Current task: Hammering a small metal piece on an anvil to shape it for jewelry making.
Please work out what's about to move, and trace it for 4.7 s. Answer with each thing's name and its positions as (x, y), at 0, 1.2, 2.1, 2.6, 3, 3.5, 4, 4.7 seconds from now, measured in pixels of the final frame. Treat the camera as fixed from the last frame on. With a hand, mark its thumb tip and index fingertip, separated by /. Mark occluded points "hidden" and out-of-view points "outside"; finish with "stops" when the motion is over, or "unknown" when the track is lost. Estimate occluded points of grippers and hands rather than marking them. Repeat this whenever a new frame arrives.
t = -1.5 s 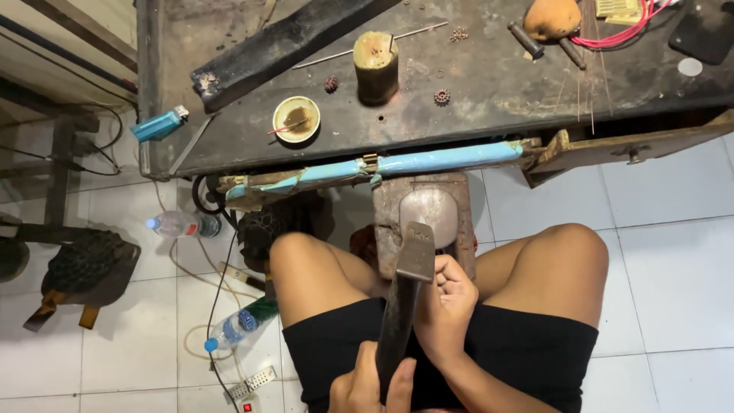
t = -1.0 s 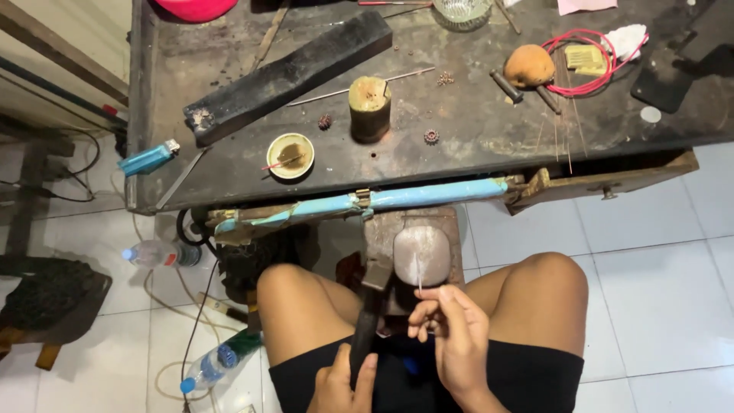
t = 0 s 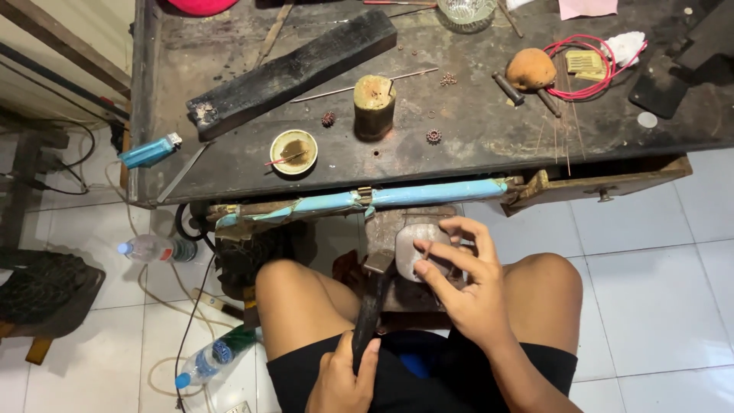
hammer with dark handle: (368, 314) (373, 330) (348, 348) (367, 347) (371, 355) (348, 341) (362, 319) (363, 318)
small thin metal rod: (424, 255) (416, 282) (391, 311) (390, 311) (396, 312) (403, 314) (420, 271) (424, 276)
left hand: (373, 341)/(370, 349) (377, 375)/(378, 381) (353, 392)/(357, 394) (374, 393)/(361, 393) (378, 393)/(360, 388) (355, 384)/(349, 394) (368, 349)/(364, 359) (369, 347)/(364, 348)
right hand: (421, 264)/(421, 243) (419, 287)/(403, 306) (389, 321)/(384, 340) (391, 319)/(390, 352) (393, 319)/(390, 349) (401, 327)/(397, 345) (418, 290)/(408, 301) (422, 289)/(414, 300)

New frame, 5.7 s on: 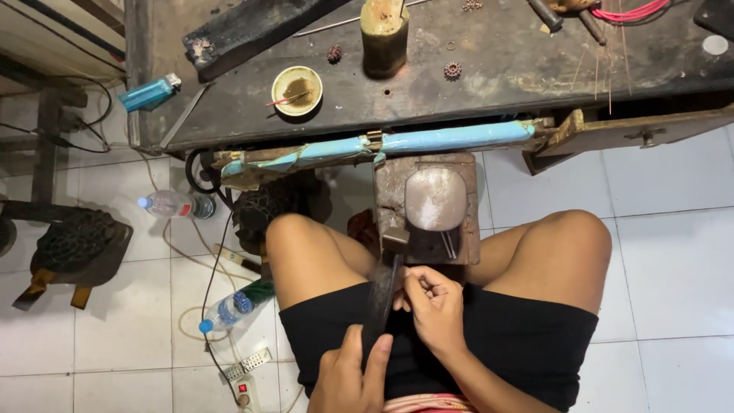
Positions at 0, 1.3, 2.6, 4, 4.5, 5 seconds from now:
hammer with dark handle: (380, 301) (361, 290) (409, 264) (354, 275) (373, 287) (373, 285)
left hand: (384, 337)/(375, 341) (366, 319)/(361, 321) (407, 313)/(399, 318) (360, 311)/(361, 312) (373, 320)/(371, 313) (374, 317)/(374, 323)
right hand: (407, 269)/(399, 297) (430, 242)/(421, 254) (434, 227)/(435, 258) (431, 231)/(423, 249) (431, 244)/(436, 250) (436, 239)/(443, 235)

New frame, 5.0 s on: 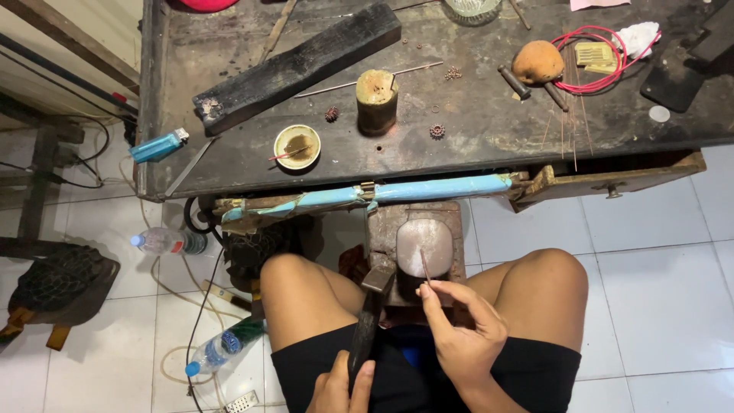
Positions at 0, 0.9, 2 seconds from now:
left hand: (368, 361)/(367, 368) (368, 358)/(363, 361) (370, 352)/(360, 351)

